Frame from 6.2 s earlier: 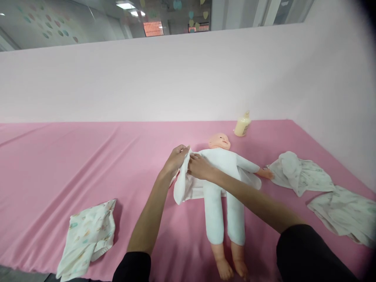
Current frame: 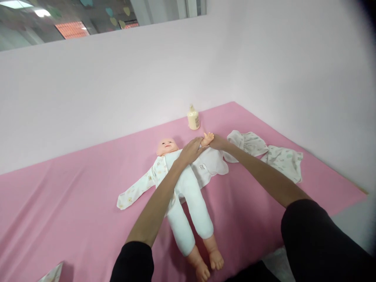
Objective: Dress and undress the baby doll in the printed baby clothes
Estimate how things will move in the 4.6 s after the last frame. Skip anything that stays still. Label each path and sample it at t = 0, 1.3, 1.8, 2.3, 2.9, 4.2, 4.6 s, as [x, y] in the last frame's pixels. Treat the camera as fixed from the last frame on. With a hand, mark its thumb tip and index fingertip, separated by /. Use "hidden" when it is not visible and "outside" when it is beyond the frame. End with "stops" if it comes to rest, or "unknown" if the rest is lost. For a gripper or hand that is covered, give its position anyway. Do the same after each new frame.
printed baby shirt: hidden [179, 172] [179, 171] [178, 171] [179, 173] [177, 179] [178, 178]
left hand: [208, 146]/[205, 142] [204, 154]/[202, 151] unknown

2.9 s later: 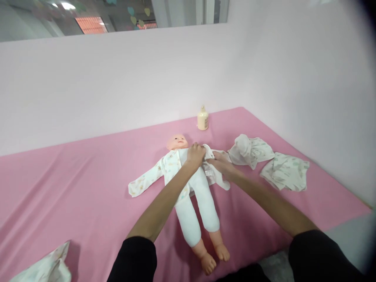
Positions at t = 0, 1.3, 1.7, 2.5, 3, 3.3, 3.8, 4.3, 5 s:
left hand: [199, 152]/[201, 151] [182, 187]/[170, 177] [179, 186]/[174, 175] [170, 165]/[179, 166] [173, 166]/[177, 167] [171, 173]/[167, 174] [182, 195]/[185, 200] [185, 190]/[180, 199] [177, 154]/[180, 154]
right hand: [208, 160]/[208, 160] [204, 161]/[202, 157] [212, 155]/[216, 156] [196, 149]/[199, 152] [195, 145]/[193, 149] [189, 159]/[196, 160] [184, 160]/[188, 163] [182, 169]/[191, 171] [182, 152]/[185, 154]

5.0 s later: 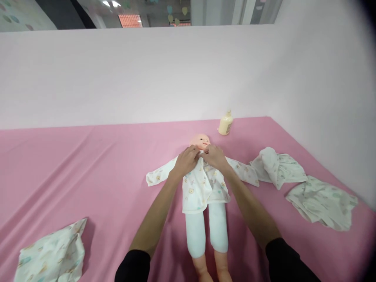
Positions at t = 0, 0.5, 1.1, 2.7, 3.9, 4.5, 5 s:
right hand: [203, 155]/[206, 157] [209, 155]/[212, 155] [215, 156]/[220, 155] unknown

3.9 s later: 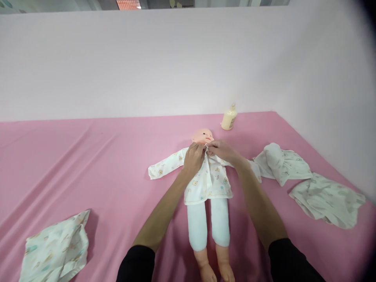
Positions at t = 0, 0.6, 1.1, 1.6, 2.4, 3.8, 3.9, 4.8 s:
right hand: [208, 149]/[209, 153] [209, 149]/[214, 154] [207, 150]/[203, 154] [210, 156]/[201, 150] unknown

